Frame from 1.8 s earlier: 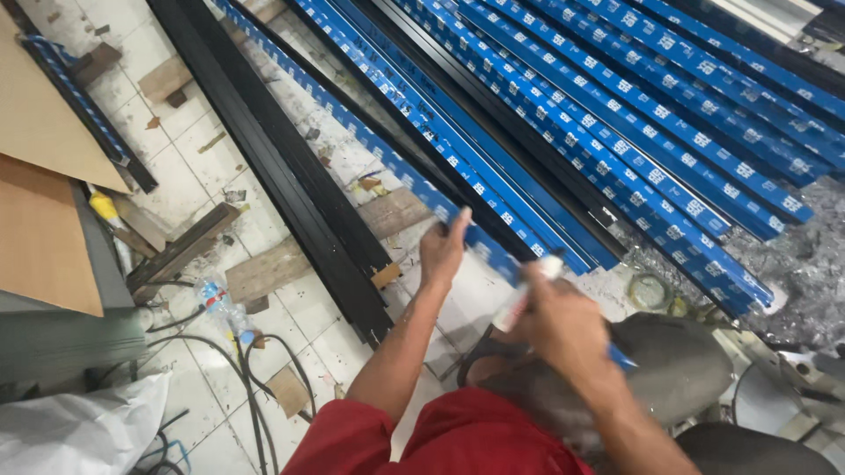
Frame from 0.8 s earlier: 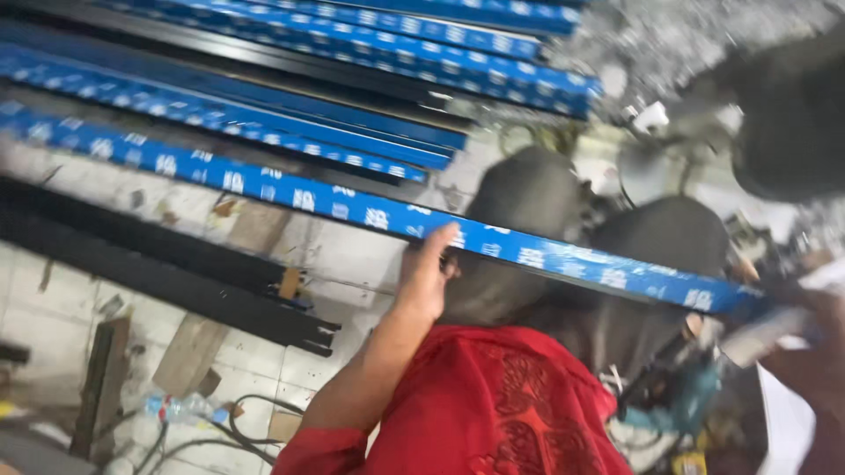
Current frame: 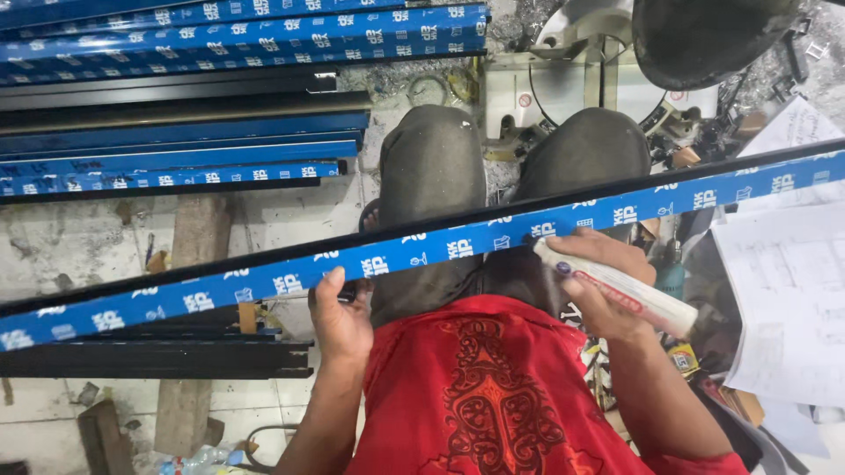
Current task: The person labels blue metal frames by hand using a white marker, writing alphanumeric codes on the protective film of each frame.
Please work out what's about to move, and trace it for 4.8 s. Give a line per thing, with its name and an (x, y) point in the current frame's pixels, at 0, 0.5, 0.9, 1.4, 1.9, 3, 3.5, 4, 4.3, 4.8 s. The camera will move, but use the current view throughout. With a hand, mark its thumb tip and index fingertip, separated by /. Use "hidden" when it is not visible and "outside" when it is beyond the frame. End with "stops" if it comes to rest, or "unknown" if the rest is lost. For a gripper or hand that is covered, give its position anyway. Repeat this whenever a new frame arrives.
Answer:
blue-filmed black metal frame: (422, 251) (419, 253) (420, 251) (428, 248) (434, 244) (447, 239) (449, 237) stops
white marker: (615, 286) (591, 268) (583, 262) (610, 257) (607, 252) (628, 235) (653, 229) (642, 228) (651, 232) (660, 226)
black marker cap: hidden (348, 301) (346, 298) (346, 298) (344, 294) (340, 287) stops
left hand: (340, 269)/(339, 268) (342, 279)/(333, 274) (341, 277)/(330, 277) (340, 279)/(332, 277) (335, 273)/(325, 266) (330, 269)/(329, 259) (328, 267)/(329, 257) stops
right hand: (561, 274)/(556, 240) (530, 259)/(532, 232) (526, 246)/(526, 227) (547, 248)/(547, 228) (544, 239)/(547, 224) (563, 227)/(569, 208) (579, 225)/(585, 204) (578, 219)/(583, 199) (579, 230)/(582, 214) (591, 218)/(597, 199)

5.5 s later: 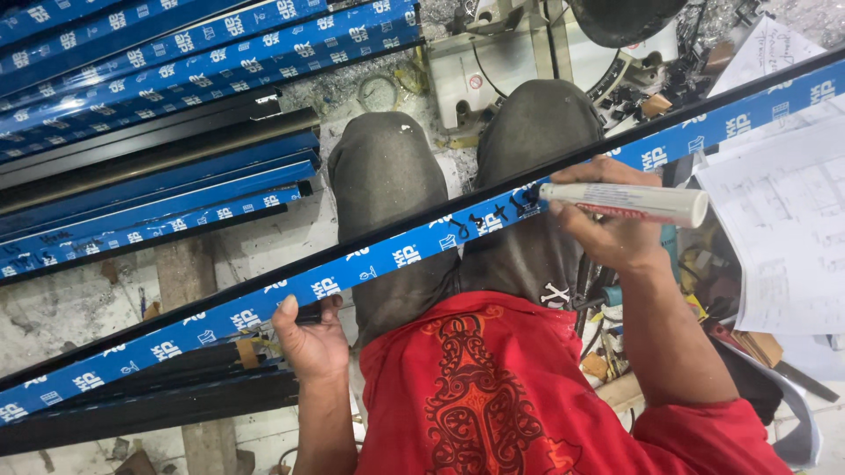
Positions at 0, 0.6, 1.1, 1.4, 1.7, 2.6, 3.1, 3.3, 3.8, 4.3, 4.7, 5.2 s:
blue-filmed black metal frame: (422, 240) (412, 238) (400, 237) (399, 236) (399, 235) (276, 278) (258, 287) (265, 288) (411, 236) (420, 233) stops
white marker: (622, 201) (650, 200) (585, 230) (587, 221) (584, 219) (599, 210) (591, 200) (590, 199) (601, 221) (600, 220) (617, 212) (621, 212)
black marker cap: (309, 314) (283, 311) (242, 317) (242, 317) (243, 315) (263, 311) stops
left hand: (289, 300)/(297, 287) (258, 299)/(268, 290) (208, 298)/(227, 295) (208, 298)/(228, 300) (208, 297)/(227, 300) (235, 293)/(248, 294) (248, 294)/(262, 297) (251, 293)/(263, 299) (239, 291)/(256, 299) (237, 292)/(254, 298) (236, 295)/(255, 301) (235, 300)/(254, 306)
right hand: (550, 198)/(554, 179) (571, 205)/(580, 178) (518, 231)/(524, 203) (525, 222)/(525, 198) (521, 218)/(522, 194) (549, 207)/(557, 190) (550, 199)/(559, 182) (551, 199)/(557, 179) (532, 226)/(533, 197) (537, 218)/(540, 193) (553, 220)/(554, 200) (559, 215)/(555, 191)

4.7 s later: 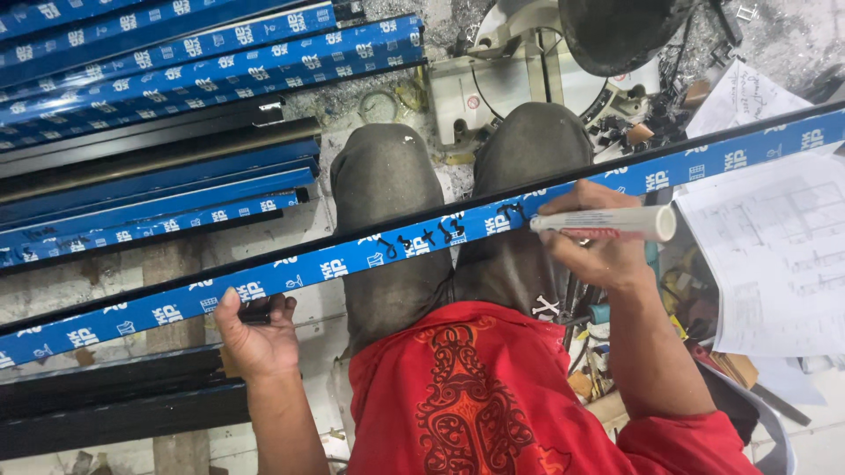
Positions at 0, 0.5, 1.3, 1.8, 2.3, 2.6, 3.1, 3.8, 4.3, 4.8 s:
blue-filmed black metal frame: (416, 237) (418, 237) (419, 237) (425, 234) (431, 232) stops
white marker: (602, 223) (605, 223) (638, 217) (641, 214) (637, 217) (661, 213) (656, 215) (639, 212) (653, 210) (666, 209)
black marker cap: (255, 313) (255, 313) (255, 313) (254, 313) (253, 311) (253, 311) (254, 312) (206, 324) stops
left hand: (227, 291)/(245, 299) (225, 296)/(244, 305) (226, 294)/(242, 302) (237, 297)/(231, 289) (235, 296)/(235, 285) (235, 296)/(236, 284) (235, 296)/(236, 286) (176, 305)/(190, 296) stops
right hand: (542, 229)/(543, 210) (547, 224)/(544, 202) (570, 214)/(573, 192) (579, 210)/(583, 191) (577, 216)/(577, 205) (596, 207)/(601, 189) (598, 210)/(598, 194) (578, 203)/(585, 187) (597, 209)/(594, 192) (603, 201)/(608, 184)

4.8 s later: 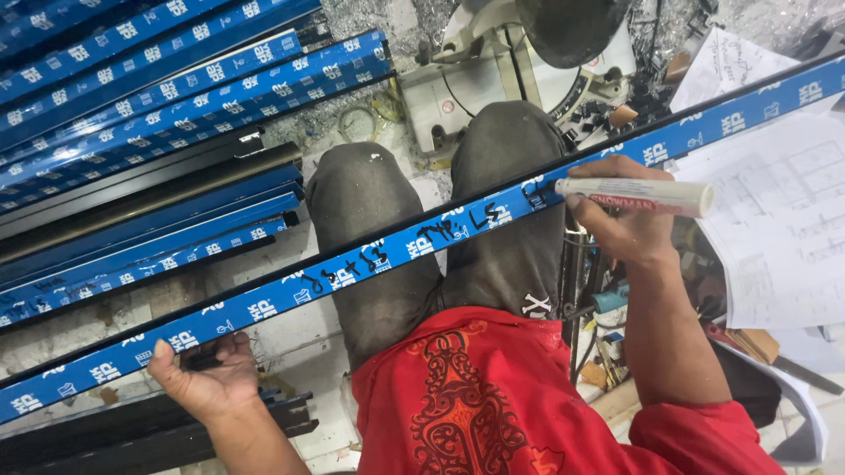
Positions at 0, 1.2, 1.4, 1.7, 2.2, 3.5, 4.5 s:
blue-filmed black metal frame: (416, 240) (417, 239) (416, 238) (417, 239) (265, 263) (54, 272) (102, 257)
blue-filmed black metal frame: (106, 427) (106, 427) (106, 427) (106, 427) (106, 427) (106, 427) outside
white marker: (634, 194) (652, 184) (658, 186) (713, 179) hidden (167, 258) (192, 263)
left hand: (166, 343)/(179, 329) (164, 344)/(176, 331) (164, 343)/(177, 331) (164, 342)/(179, 332) (104, 333)/(142, 324) (13, 302)/(58, 297) (181, 387)/(166, 414)
right hand: (570, 193)/(573, 174) (590, 189)/(593, 171) (596, 186)/(598, 167) (649, 154)/(673, 125) (521, 263)/(522, 213) (181, 255)/(142, 239) (202, 258)/(169, 245)

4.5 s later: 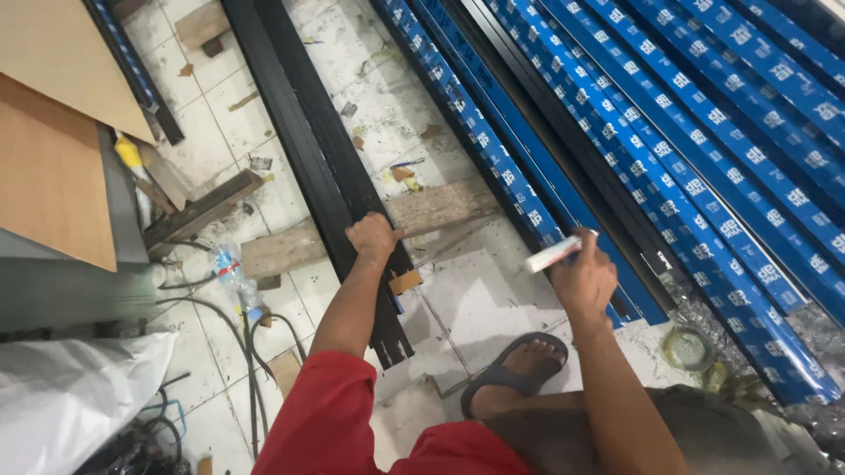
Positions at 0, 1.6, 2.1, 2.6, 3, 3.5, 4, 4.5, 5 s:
blue-filmed black metal frame: (323, 125) (412, 226) (504, 291) (594, 366) outside outside outside outside outside
white marker: (557, 252) (560, 410) outside outside outside outside outside outside outside
left hand: (402, 232)/(372, 221) (486, 290)/(481, 294) (411, 181)/(421, 188) (604, 365)/(583, 366) outside outside/(613, 444) outside/(631, 432) outside/(620, 429) outside/(638, 442)
right hand: (561, 258)/(577, 235) (573, 430)/(556, 376) unknown

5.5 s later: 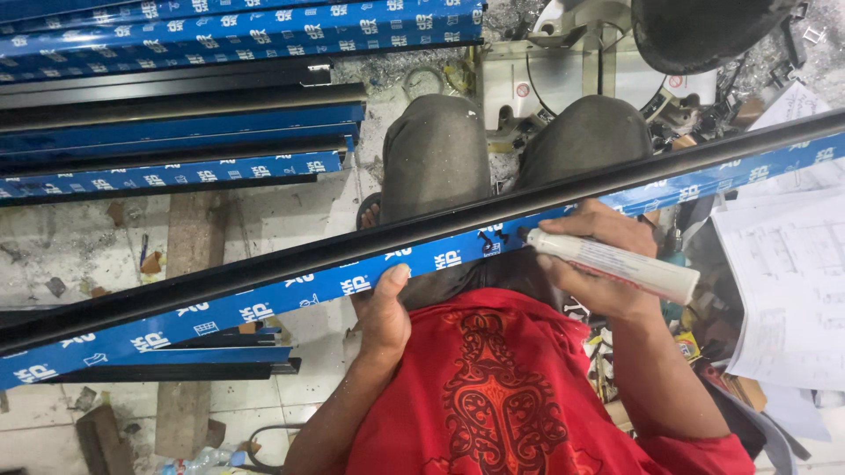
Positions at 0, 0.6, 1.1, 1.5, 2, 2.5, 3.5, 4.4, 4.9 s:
blue-filmed black metal frame: (422, 244) (428, 245) (431, 243) (435, 243) (438, 241) (438, 240) (432, 228) stops
white marker: (611, 263) (615, 263) (633, 258) (633, 259) (653, 252) (651, 252) (644, 254) (607, 252) (602, 255)
left hand: (411, 272)/(355, 238) (404, 266)/(349, 232) (404, 260)/(357, 231) (401, 275)/(364, 252) (396, 273)/(364, 249) (389, 274)/(367, 251) (309, 258)/(314, 252) (323, 267)/(325, 256) (322, 266)/(325, 260)
right hand: (538, 255)/(543, 235) (541, 253)/(542, 240) (554, 244)/(563, 224) (556, 247)/(561, 230) (575, 238)/(579, 219) (573, 241)/(577, 223) (568, 240)/(573, 219) (542, 238)/(547, 220) (537, 239)/(542, 222)

